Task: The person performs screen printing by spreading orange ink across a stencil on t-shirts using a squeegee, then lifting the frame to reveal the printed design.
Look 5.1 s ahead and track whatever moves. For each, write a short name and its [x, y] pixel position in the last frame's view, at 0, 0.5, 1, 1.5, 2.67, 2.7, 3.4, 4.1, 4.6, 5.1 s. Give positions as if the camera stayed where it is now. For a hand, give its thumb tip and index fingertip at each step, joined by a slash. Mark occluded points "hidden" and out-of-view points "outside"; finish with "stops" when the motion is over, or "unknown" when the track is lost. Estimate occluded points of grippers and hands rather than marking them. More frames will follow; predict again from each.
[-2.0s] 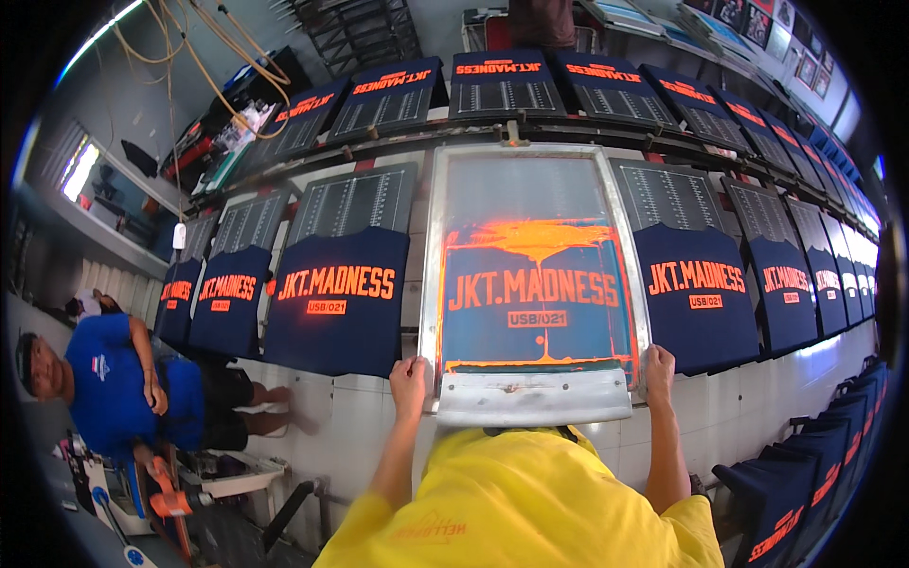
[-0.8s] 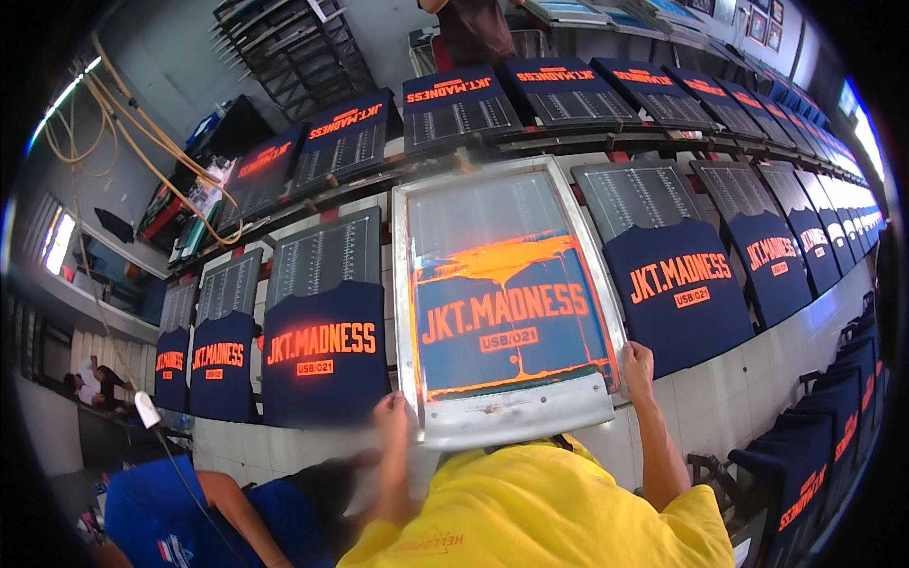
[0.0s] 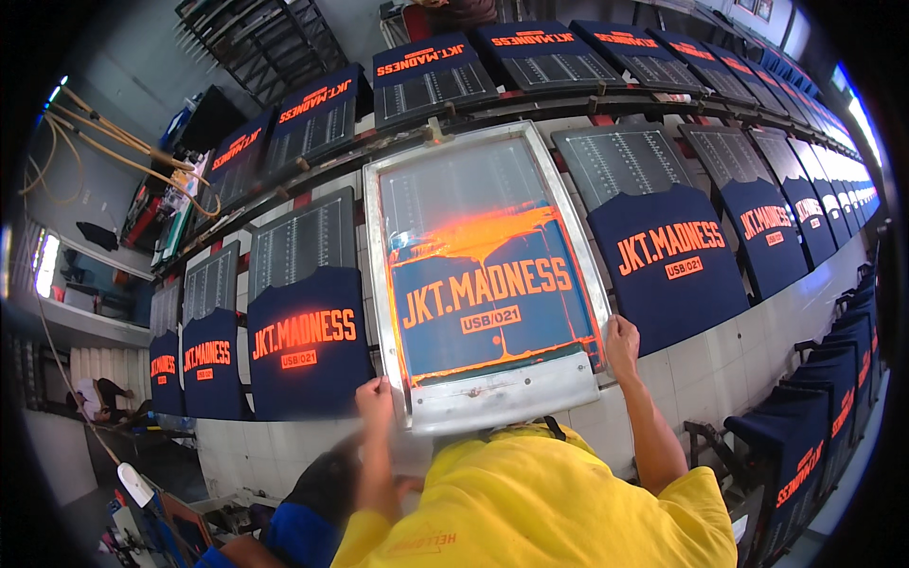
metal-handled squeegee: [504, 393] [504, 393] [497, 380] [498, 302] [482, 231] [483, 232] [487, 232] [513, 362] [471, 237] [482, 300]
left hand: [385, 377]/[384, 382] [384, 373]/[384, 380] [491, 430]/[499, 437] [515, 411]/[523, 431] [515, 416]/[521, 429] [515, 416]/[521, 430] [517, 414]/[518, 425] [516, 408]/[519, 430] [518, 409]/[525, 423] [519, 410]/[526, 423]
right hand: [613, 316]/[611, 326] [584, 345]/[586, 325] [538, 382]/[524, 367] [531, 303]/[526, 289] [510, 234]/[504, 220] [510, 234]/[504, 221] [512, 240]/[508, 225] [544, 359]/[540, 349] [492, 246]/[492, 234] [505, 301]/[502, 291]

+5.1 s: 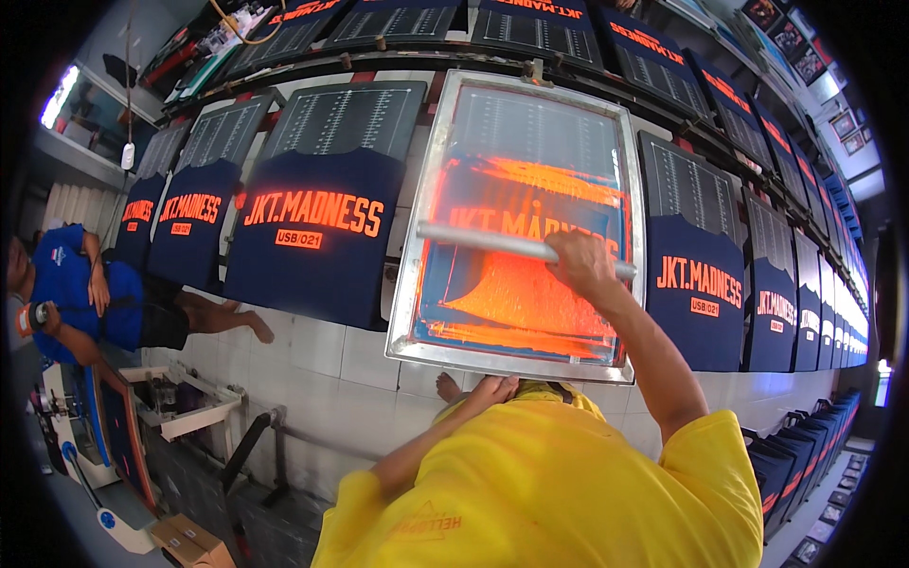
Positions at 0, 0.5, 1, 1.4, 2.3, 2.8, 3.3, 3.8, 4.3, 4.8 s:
metal-handled squeegee: [525, 250] [522, 324] [533, 335] [529, 350] [524, 348] [524, 348] [525, 348] [530, 321] [528, 316] [522, 331]
left hand: [516, 374]/[514, 389] [513, 371]/[503, 392] [512, 367]/[510, 387] [509, 385]/[514, 390] [382, 301]/[378, 292] [381, 303]/[379, 300] [409, 335]/[405, 316] [438, 329]/[452, 307] [437, 316]/[452, 298] [439, 321]/[455, 307]
right hand: [551, 260]/[552, 249] [553, 332]/[555, 324] [566, 347]/[567, 336] [545, 382]/[553, 353] [626, 331]/[627, 320] [623, 332]/[624, 323] [609, 375]/[618, 347] [612, 354]/[615, 341] stops

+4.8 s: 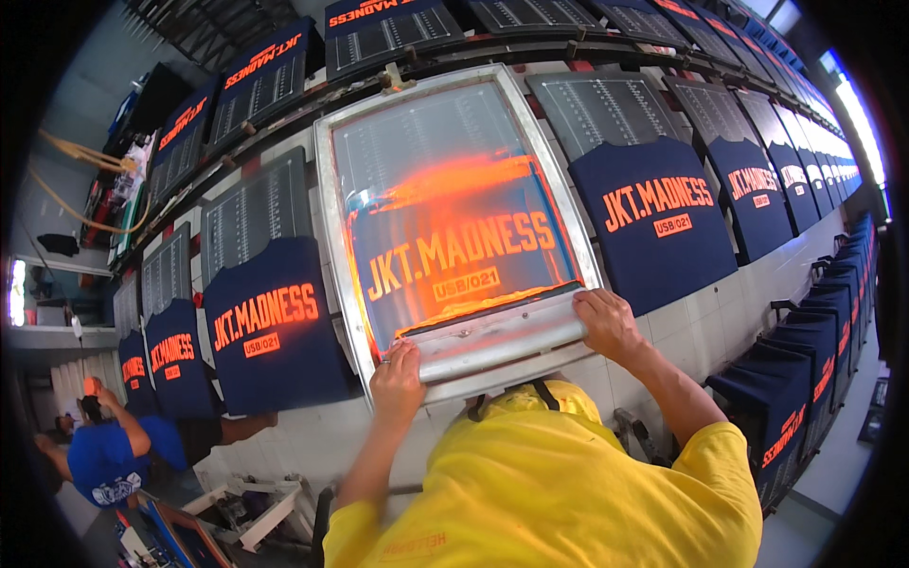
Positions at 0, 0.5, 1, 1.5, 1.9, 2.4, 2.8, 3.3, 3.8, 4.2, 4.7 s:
metal-handled squeegee: [494, 335] [464, 229] [457, 250] [476, 348] [458, 275] [436, 208] [434, 201] [484, 347] [487, 363] stops
left hand: [407, 365]/[413, 348] [379, 265]/[384, 248] [363, 292]/[370, 275] [387, 379]/[393, 361] [364, 307]/[370, 286] [345, 245]/[352, 233] [331, 246]/[340, 231] [390, 382]/[396, 365] [406, 406]/[410, 381] [379, 388]/[361, 366] [351, 360]/[358, 371]
right hand: [588, 320]/[580, 307] [551, 206]/[546, 196] [551, 230]/[545, 218] [570, 329]/[560, 319] [546, 260]/[539, 248] [527, 197]/[524, 188] [541, 178]/[536, 173] [577, 334]/[571, 323] [560, 375]/[562, 339] [593, 317]/[599, 294] [595, 288]/[593, 277]

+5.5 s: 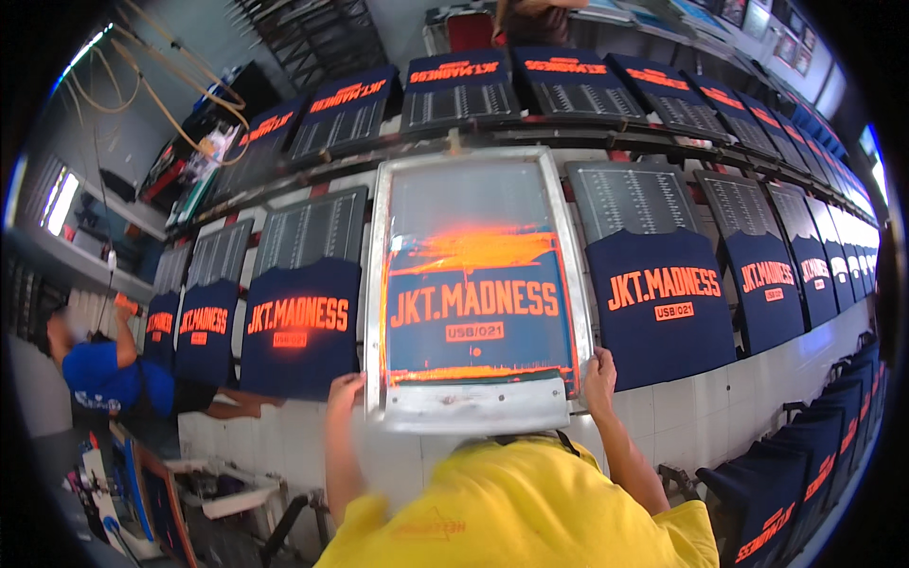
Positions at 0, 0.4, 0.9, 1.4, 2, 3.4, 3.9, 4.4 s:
aluminum screen printing frame: [473, 284] [477, 275] [585, 264] [645, 268] [639, 265] [697, 281] stops
left hand: [364, 373]/[368, 378] [356, 367]/[364, 372] [471, 372]/[477, 377] [572, 364]/[572, 373] [561, 357]/[558, 362] unknown
right hand: [596, 355]/[593, 351] [601, 354]/[594, 361] [703, 338]/[695, 347] [740, 331]/[734, 341] [736, 325]/[731, 336] [873, 296]/[859, 255] [832, 270]/[814, 241] [773, 270]/[755, 255]

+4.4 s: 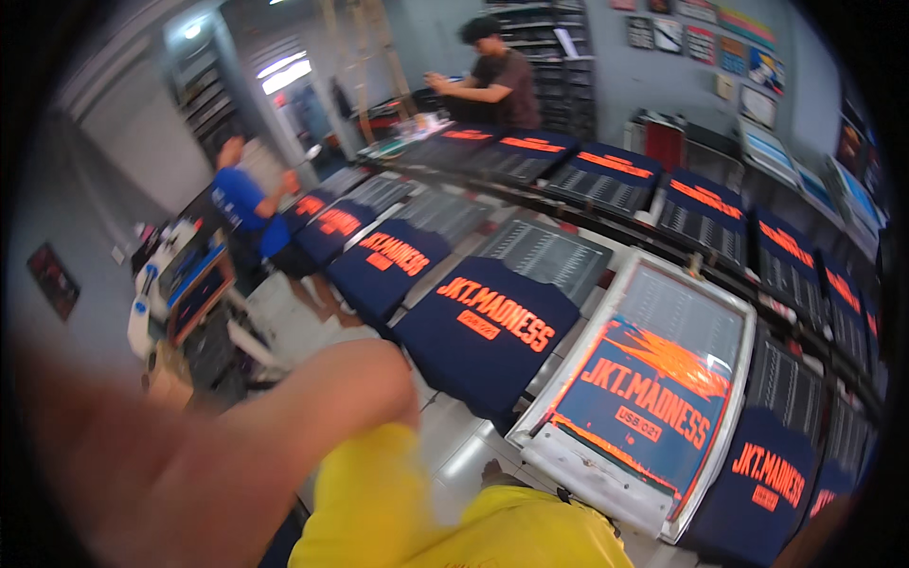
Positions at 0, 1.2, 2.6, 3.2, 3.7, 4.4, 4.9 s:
right hand: [746, 421]/[741, 402] [664, 342]/[656, 335] [694, 517]/[700, 510] [698, 502]/[698, 495] [702, 491]/[701, 507] [655, 508]/[670, 489] [624, 524]/[630, 496]

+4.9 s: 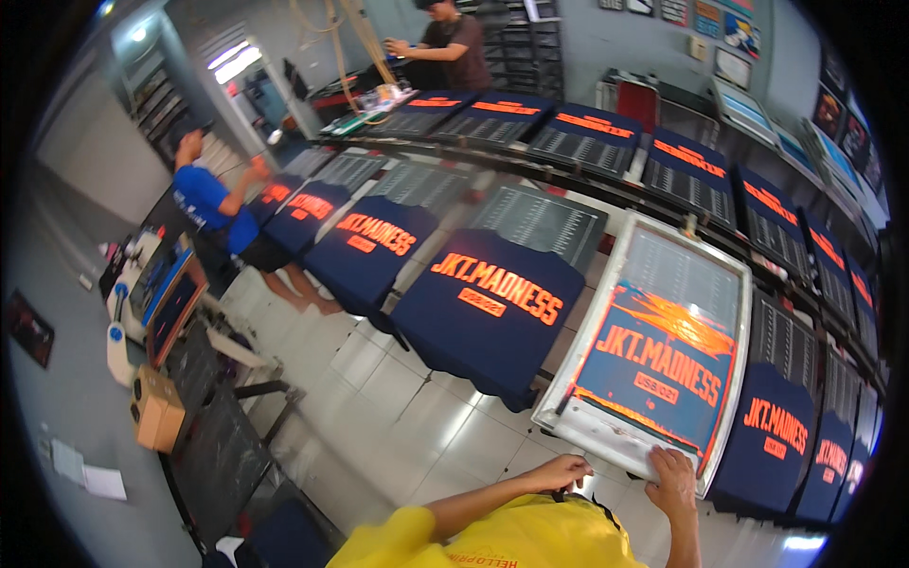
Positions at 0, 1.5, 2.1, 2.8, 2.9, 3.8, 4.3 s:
metal-handled squeegee: [625, 442] [671, 361] [675, 327] [640, 421] [644, 426] [669, 366] [629, 451]
right hand: [652, 486]/[655, 458] [688, 378]/[694, 367] [690, 344]/[693, 334] [666, 429]/[668, 419] [671, 433]/[674, 423] [696, 377]/[696, 371] [650, 470]/[656, 458]

